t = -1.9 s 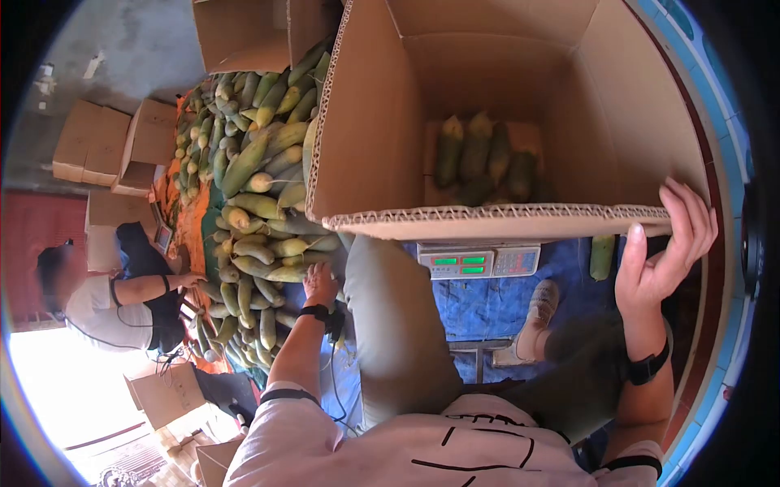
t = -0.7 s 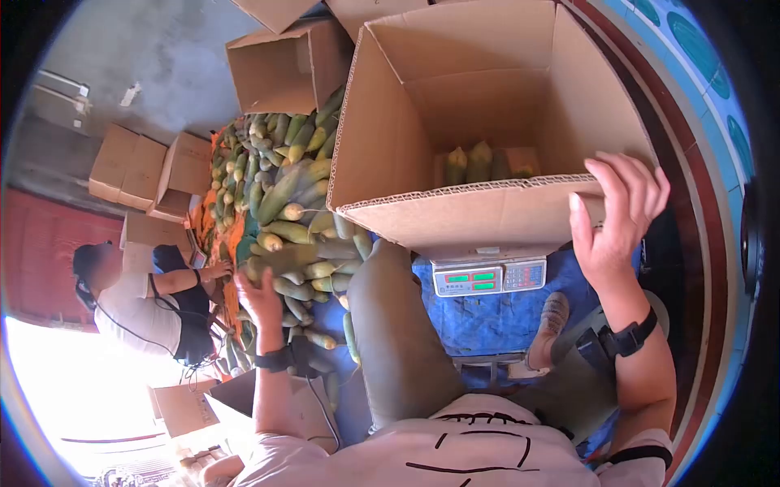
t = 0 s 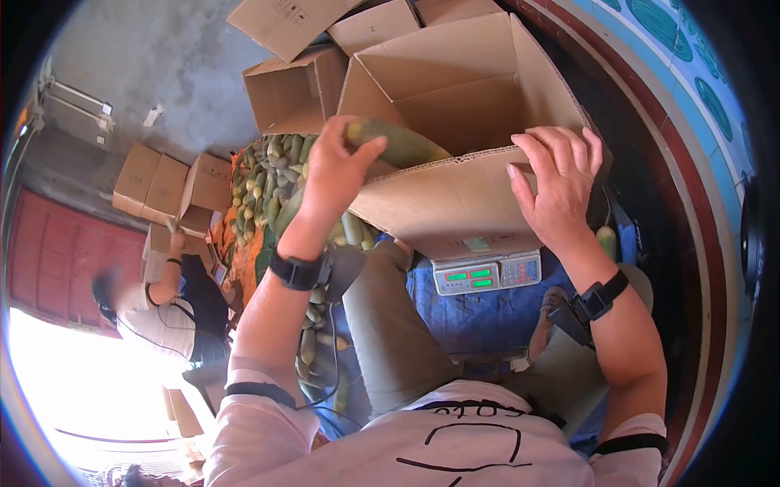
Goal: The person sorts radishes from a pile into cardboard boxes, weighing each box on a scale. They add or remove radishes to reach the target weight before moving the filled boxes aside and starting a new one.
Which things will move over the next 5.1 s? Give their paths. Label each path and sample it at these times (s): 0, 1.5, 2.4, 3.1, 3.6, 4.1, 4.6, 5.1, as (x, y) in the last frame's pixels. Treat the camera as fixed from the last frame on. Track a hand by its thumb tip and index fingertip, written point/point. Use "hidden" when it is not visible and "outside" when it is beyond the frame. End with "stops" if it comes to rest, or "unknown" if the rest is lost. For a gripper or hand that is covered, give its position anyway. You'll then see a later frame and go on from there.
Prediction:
green radish with yellowish end: (394, 144) (477, 148) stops
short green radish with orange tip: hidden (356, 301) (356, 301) (372, 307) (300, 239) (367, 122) hidden hidden
left hand: (375, 139)/(361, 125) (333, 257)/(332, 252) (388, 326)/(383, 314) (381, 317)/(384, 315) (305, 276)/(304, 264) (321, 161)/(324, 131) (315, 276)/(319, 268) (339, 321)/(342, 317)
right hand: (519, 166)/(521, 136) (516, 157)/(520, 130) (522, 147)/(527, 115) (519, 152)/(528, 118) (512, 153)/(518, 128) (520, 158)/(518, 129) (517, 155)/(516, 127) (511, 151)/(515, 126)

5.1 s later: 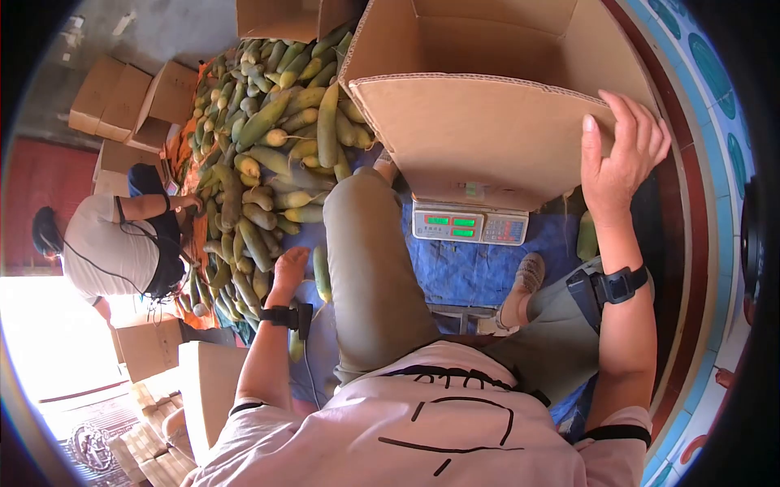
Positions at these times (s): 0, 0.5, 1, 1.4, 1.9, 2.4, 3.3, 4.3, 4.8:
plump pale green radish: (322, 273) (322, 273) (325, 262) (332, 264) (310, 243) (271, 202) (448, 47) hidden hidden
left hand: (305, 255)/(307, 251) (318, 289)/(318, 287) (330, 260)/(316, 247) (337, 258)/(320, 251) (335, 264)/(331, 253) (262, 214)/(235, 204) (499, 56)/(464, 3) (347, 153)/(318, 120) (344, 154)/(322, 124)
right hand: (588, 115)/(601, 92) (593, 112)/(604, 88) (597, 115)/(611, 88) (592, 109)/(612, 85) (585, 109)/(604, 86) (595, 117)/(612, 94) (598, 128)/(619, 104) (607, 121)/(629, 101) (637, 120)/(653, 98)

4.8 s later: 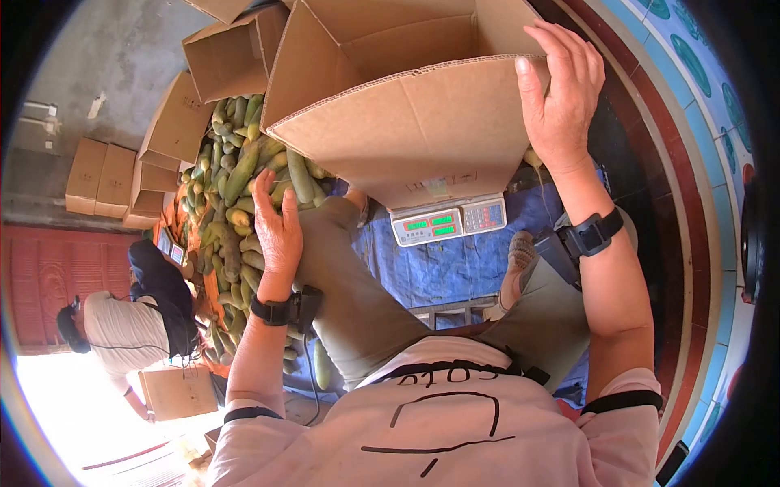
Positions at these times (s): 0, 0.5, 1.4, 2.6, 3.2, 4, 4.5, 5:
left hand: (286, 189)/(266, 169) (288, 190)/(273, 171) (289, 194)/(279, 177) (297, 192)/(289, 179) (311, 183)/(302, 170) (262, 214)/(263, 207) (303, 250)/(302, 250) (314, 224)/(303, 220)

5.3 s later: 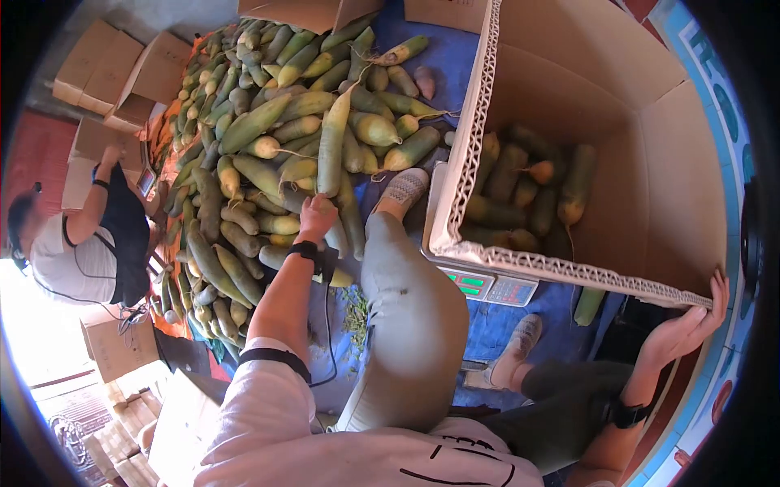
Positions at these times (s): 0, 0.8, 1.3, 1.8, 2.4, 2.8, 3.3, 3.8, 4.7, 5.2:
green radish with thin root tail: (334, 231) (324, 235) (313, 251) hidden hidden hidden hidden hidden hidden hidden
left hand: (330, 209)/(328, 196) (338, 248)/(323, 231) (323, 294)/(317, 299) (75, 396)/(139, 417) unknown
right hand: (705, 308)/(717, 274) (702, 305)/(714, 278) (697, 305)/(713, 290) (695, 314)/(717, 308) unknown

